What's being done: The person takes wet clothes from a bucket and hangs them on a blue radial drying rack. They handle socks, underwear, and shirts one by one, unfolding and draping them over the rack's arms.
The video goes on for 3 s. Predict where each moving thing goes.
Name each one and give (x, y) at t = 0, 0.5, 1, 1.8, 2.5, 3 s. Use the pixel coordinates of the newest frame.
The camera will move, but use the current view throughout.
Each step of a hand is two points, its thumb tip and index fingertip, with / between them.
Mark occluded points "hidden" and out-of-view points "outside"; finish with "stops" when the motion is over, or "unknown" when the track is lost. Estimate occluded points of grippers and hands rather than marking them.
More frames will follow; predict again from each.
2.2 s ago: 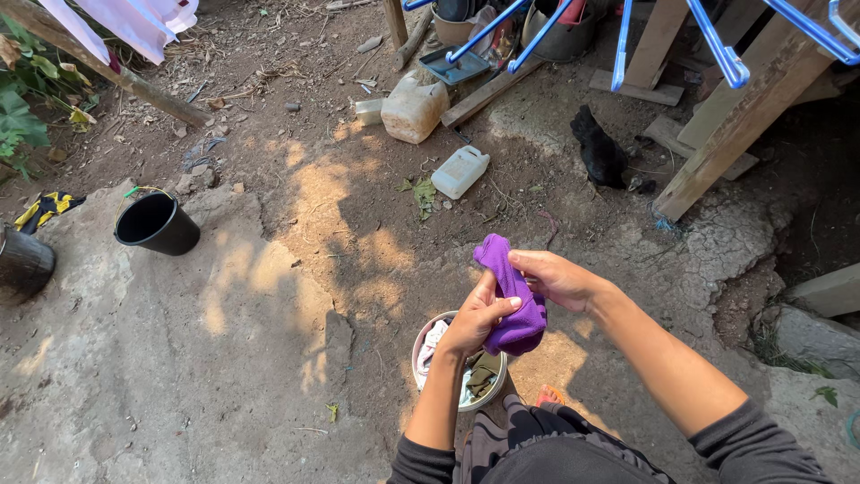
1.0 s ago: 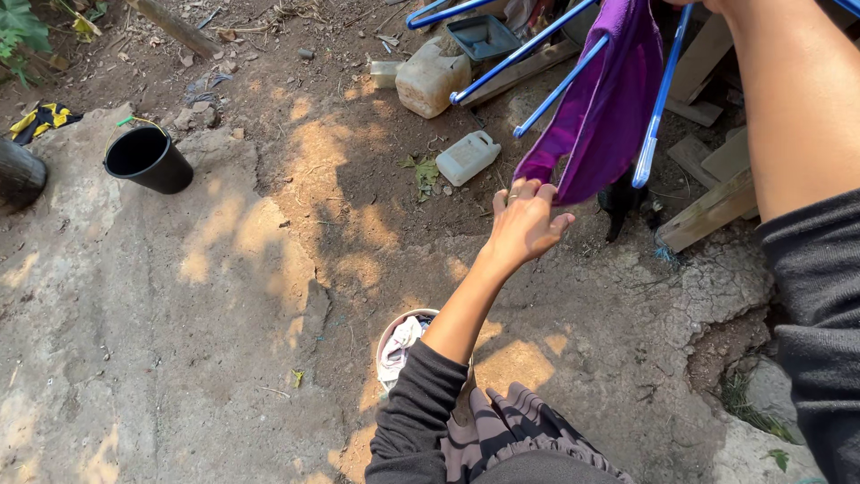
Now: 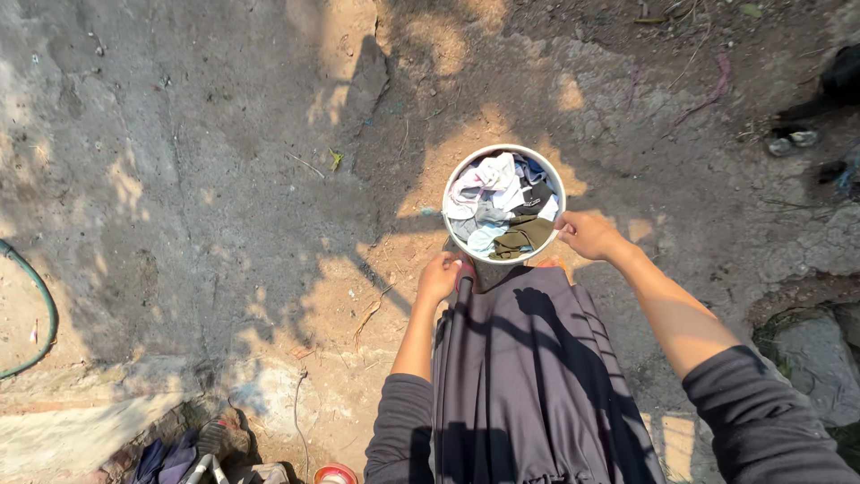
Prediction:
pink and white garment: (486, 181) (478, 195) (512, 239) (645, 327) outside outside
left hand: (459, 260)/(451, 253) (467, 251)/(465, 243) (470, 230)/(473, 219) (559, 304)/(561, 272) (765, 343)/(765, 322) (836, 441)/outside
right hand: (563, 234)/(562, 226) (494, 218)/(489, 202) (548, 251)/(557, 244) (690, 285)/(673, 272) outside outside

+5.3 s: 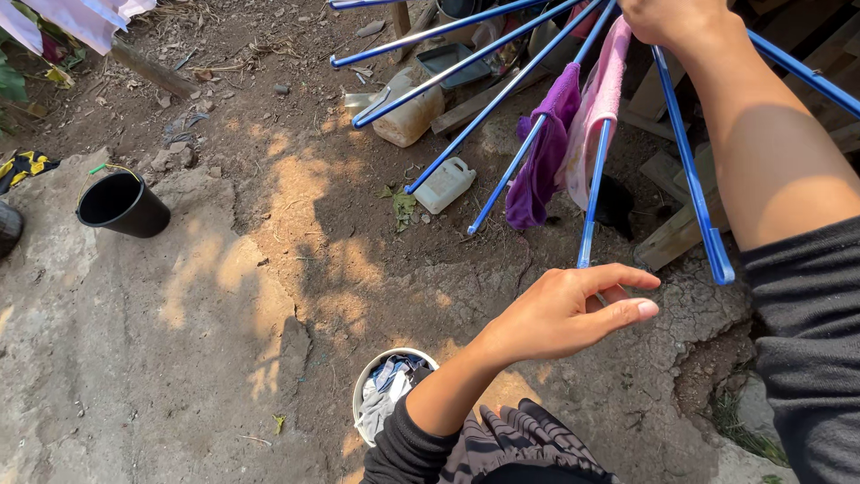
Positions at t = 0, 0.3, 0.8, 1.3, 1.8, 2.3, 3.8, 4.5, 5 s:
white sock with black sole: hidden hidden hidden hidden hidden hidden (446, 393) (430, 417) (426, 416)
white sock: hidden hidden (406, 393) (409, 393) (437, 380) (438, 416) (454, 404) (448, 419) (442, 424)
white sock: hidden hidden (456, 396) (456, 396) (456, 396) hidden (377, 455) (384, 438) (407, 431)
black sock with white lettering: hidden hidden (435, 396) (435, 396) (435, 396) (435, 396) (376, 432) (351, 412) (351, 412)
left hand: (653, 313)/(657, 286) (567, 358)/(581, 341) (377, 419)/(381, 420) (415, 481)/(414, 479) (427, 461)/(423, 454) (407, 445)/(398, 439) (378, 451)/(374, 441) (392, 429)/(390, 422) (411, 422)/(416, 427)

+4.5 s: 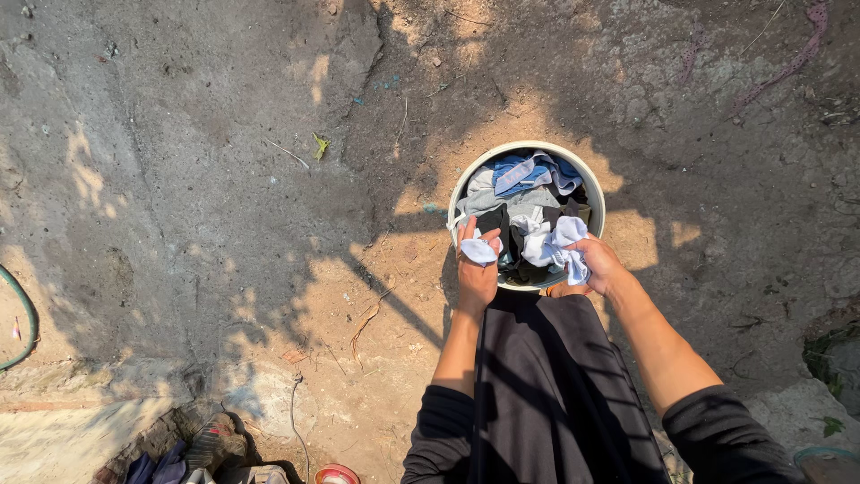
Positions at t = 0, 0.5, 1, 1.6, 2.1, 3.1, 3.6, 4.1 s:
white sock with black sole: (533, 229) (542, 234) (546, 192) (546, 192) (546, 234) hidden hidden hidden
white sock: (571, 249) (581, 265) (591, 252) (582, 229) (595, 292) outside hidden hidden
white sock: (478, 249) (503, 241) (488, 255) (481, 265) (507, 286) hidden hidden hidden
left hand: (497, 243)/(493, 230) (518, 235)/(518, 241) (492, 247)/(486, 233) (483, 263)/(480, 247) (517, 276)/(505, 261) unknown
right hand: (568, 246)/(562, 234) (570, 261)/(564, 236) (596, 240)/(601, 239) (570, 210)/(600, 193) (578, 267)/(565, 249) unknown

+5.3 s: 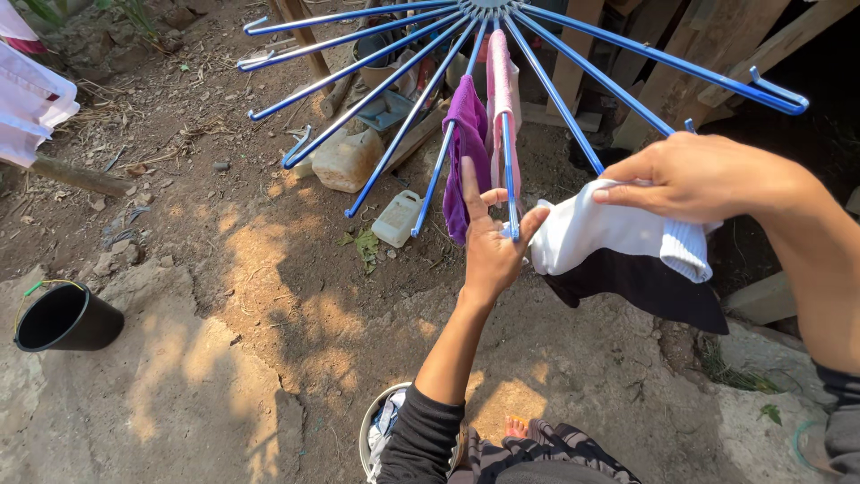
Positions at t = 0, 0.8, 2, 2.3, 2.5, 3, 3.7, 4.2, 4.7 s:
white sock with black sole: (625, 253) (520, 109) (504, 65) stops
white sock: hidden hidden (585, 257) (592, 186) (566, 159) (550, 139) (563, 138) stops
white sock: hidden (493, 227) (562, 288) (558, 230) (541, 197) (529, 210) (522, 265) (510, 293) (491, 261)
left hand: (541, 212)/(475, 166) (500, 210)/(465, 177) (578, 247)/(575, 223) (552, 177)/(555, 173) (529, 140)/(533, 138) (515, 161)/(519, 162) (511, 280)/(511, 242) (488, 259)/(492, 244) (479, 235)/(466, 221)
right hand: (597, 199)/(597, 183) (495, 28)/(493, 3) (618, 233)/(608, 233) (570, 154)/(567, 155) (547, 124)/(546, 126) (559, 162)/(554, 157) (545, 241)/(542, 240) (575, 290)/(538, 267) (516, 233)/(517, 228)

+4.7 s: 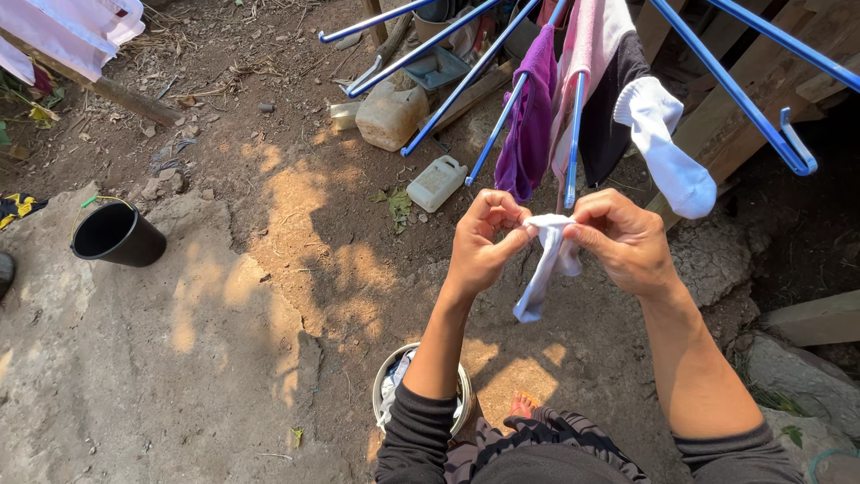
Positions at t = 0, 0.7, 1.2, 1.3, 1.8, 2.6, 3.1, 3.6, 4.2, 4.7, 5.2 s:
white sock: (544, 262) (562, 127) (621, 229) stops
black sock with white lettering: hidden hidden (389, 432) (389, 432) (389, 432) (378, 482) outside (403, 474) (438, 410) (496, 405) (672, 428)
white ankle sock: hidden hidden hidden hidden (421, 391) (448, 430) (450, 439) (449, 453) (479, 448) (550, 464) outside
left hand: (533, 231)/(521, 214) (560, 188)/(546, 168) (480, 272)/(485, 256) (421, 315)/(426, 307) (417, 476)/(409, 476) outside outside (413, 479)/(418, 476) (422, 391)/(413, 376) (464, 366)/(449, 337) (617, 412)/(630, 390)
right hand: (576, 235)/(577, 230) (577, 65)/(588, 58) (522, 247)/(528, 236) (503, 293)/(512, 279) (462, 431)/(457, 419) (455, 408)/(456, 401) (426, 463)/(425, 452) (460, 462)/(445, 452) (469, 415)/(465, 413) (528, 425)/(530, 424) (713, 416)/(697, 397)

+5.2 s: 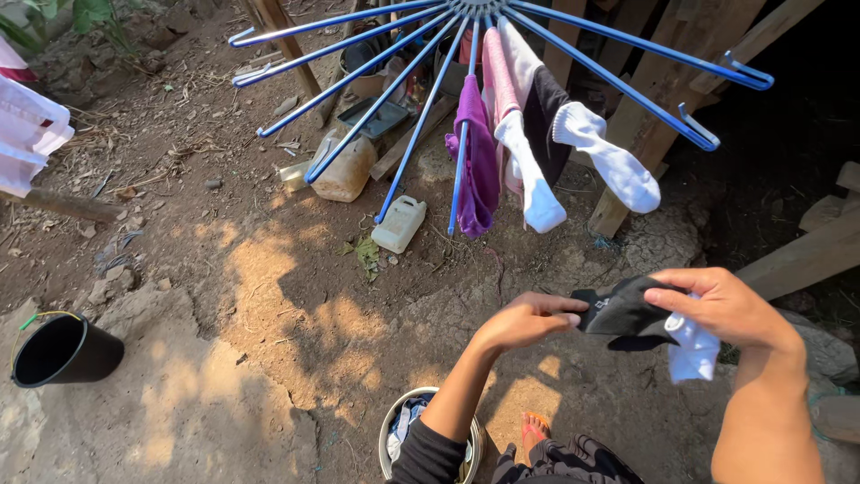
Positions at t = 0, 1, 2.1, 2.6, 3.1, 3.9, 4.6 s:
black sock with white lettering: (621, 309) (653, 129) (666, 135) (666, 135) (666, 135) hidden hidden
white ankle sock: (692, 347) (739, 157) (568, 289) (481, 283) (477, 158) hidden hidden
left hand: (577, 320)/(585, 302) (648, 185)/(595, 150) (555, 275)/(553, 265) (462, 254)/(470, 249) (458, 223)/(457, 212) outside outside
right hand: (654, 297)/(639, 289) (693, 129)/(669, 123) (572, 266)/(570, 257) (474, 237)/(471, 231) (473, 103)/(481, 97) (505, 451)/(495, 440) (447, 470)/(437, 468)

